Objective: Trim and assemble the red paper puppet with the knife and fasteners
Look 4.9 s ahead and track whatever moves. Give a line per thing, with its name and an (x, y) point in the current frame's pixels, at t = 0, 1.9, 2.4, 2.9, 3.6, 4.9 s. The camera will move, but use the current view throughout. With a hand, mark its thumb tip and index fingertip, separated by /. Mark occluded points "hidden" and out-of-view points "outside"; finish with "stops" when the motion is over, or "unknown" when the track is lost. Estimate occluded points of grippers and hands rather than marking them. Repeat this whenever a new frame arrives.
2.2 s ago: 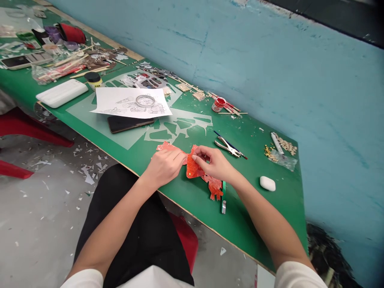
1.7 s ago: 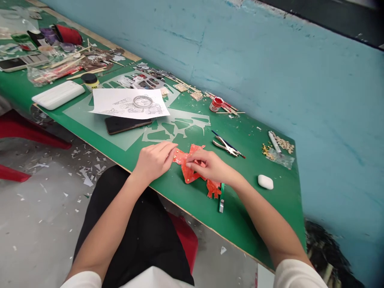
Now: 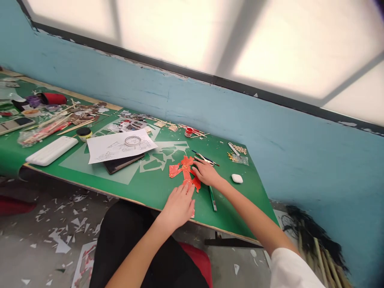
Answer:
red jointed paper puppet: (187, 178) (189, 184) (189, 184) (192, 184) (197, 179) (194, 182)
right hand: (191, 171)/(191, 164) (213, 166)/(213, 161) unknown

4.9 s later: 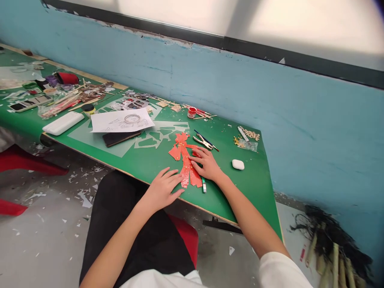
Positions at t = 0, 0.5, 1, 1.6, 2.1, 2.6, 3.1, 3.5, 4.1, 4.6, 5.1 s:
green craft knife: (203, 183) (203, 183) (203, 183) (203, 183) (200, 174) (223, 176) (216, 194) (219, 206) (209, 208) (217, 207) (216, 193)
right hand: (193, 162)/(188, 158) (193, 162)/(188, 158) (198, 155)/(192, 155) (205, 166)/(202, 164) (207, 174)/(201, 176) (221, 181)/(218, 180) (207, 192)/(215, 196) (213, 188)/(202, 194) (196, 187)/(197, 197) (199, 186)/(203, 200) (197, 178)/(201, 192)

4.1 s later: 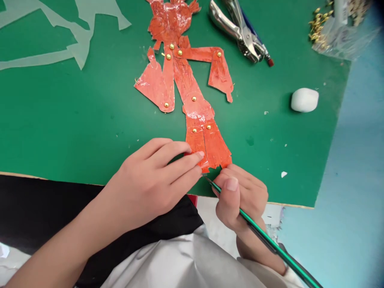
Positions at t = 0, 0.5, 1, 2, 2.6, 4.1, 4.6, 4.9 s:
red jointed paper puppet: (191, 93) (191, 94) (193, 95) (191, 99) stops
green craft knife: (264, 236) (287, 235) (296, 214) (267, 242) (259, 240) (253, 240) (250, 240) (249, 241)
left hand: (190, 173)/(199, 168) (195, 177)/(205, 168) (196, 178)/(205, 168) (207, 181)/(219, 171) (206, 178)/(216, 172) (208, 180)/(217, 168) stops
right hand: (224, 177)/(230, 209) (243, 195)/(241, 207) (238, 175)/(237, 190) (239, 181)/(230, 203) (242, 182)/(232, 206) (239, 184)/(229, 206) (238, 185)/(226, 206) (237, 185)/(223, 205)

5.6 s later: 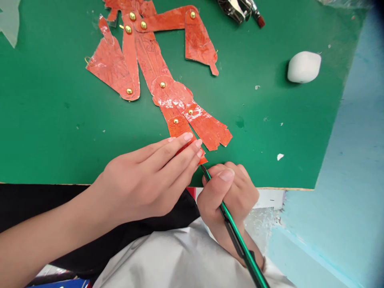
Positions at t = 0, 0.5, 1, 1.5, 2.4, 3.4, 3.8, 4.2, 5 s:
green craft knife: (235, 230) (226, 229) (220, 229) (219, 226) (219, 222) (218, 219) (218, 218) (219, 218) (240, 223)
right hand: (222, 171)/(209, 194) (222, 172)/(201, 191) (219, 176)/(202, 195) (217, 176)/(201, 196) (219, 179)/(205, 198) (219, 178)/(202, 194) (219, 177)/(203, 194) (217, 174)/(205, 197) (227, 180)/(217, 203)

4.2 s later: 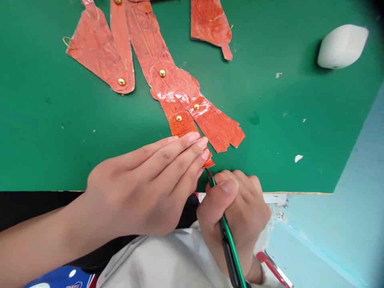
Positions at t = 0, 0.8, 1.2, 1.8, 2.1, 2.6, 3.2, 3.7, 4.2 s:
red jointed paper puppet: (158, 66) (159, 66) (155, 66) (155, 74) (153, 79) (155, 76) stops
green craft knife: (228, 233) (254, 241) (317, 216) (298, 210) (297, 210) (298, 213) (282, 214) (280, 211) (282, 207)
left hand: (197, 176)/(208, 151) (193, 172)/(208, 150) (196, 178)/(206, 154) (192, 183)/(203, 151) (184, 192)/(200, 151) (192, 179)/(206, 154) (191, 177)/(206, 152) (189, 176)/(206, 152) (186, 183)/(208, 153)
right hand: (226, 180)/(211, 205) (238, 188)/(225, 213) (233, 170)/(238, 184) (229, 168)/(234, 181) (225, 166)/(232, 182) (220, 163)/(232, 182) (222, 167)/(227, 182) (222, 169)/(230, 185) (230, 169)/(235, 187)

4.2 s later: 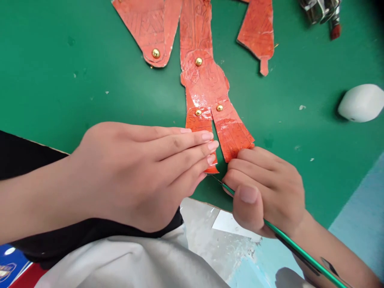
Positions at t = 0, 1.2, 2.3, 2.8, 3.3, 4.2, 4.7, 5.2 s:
red jointed paper puppet: (198, 55) (197, 54) (193, 53) (193, 56) (191, 59) (191, 60) (188, 57) (190, 60)
green craft knife: (285, 238) (279, 239) (331, 235) (309, 198) (300, 193) (303, 199) (311, 198) (307, 195)
left hand: (183, 181)/(218, 157) (182, 175)/(219, 157) (195, 177)/(215, 155) (193, 177)/(215, 155) (200, 176)/(210, 155) (187, 173)/(214, 159) (200, 175)/(214, 155) (198, 178)/(211, 152)
right hand: (236, 181)/(232, 203) (226, 176)/(226, 198) (248, 184)/(250, 198) (229, 167)/(243, 180) (223, 164)/(235, 180) (220, 167)/(232, 176) (221, 176)/(233, 174) (223, 177)/(233, 173)

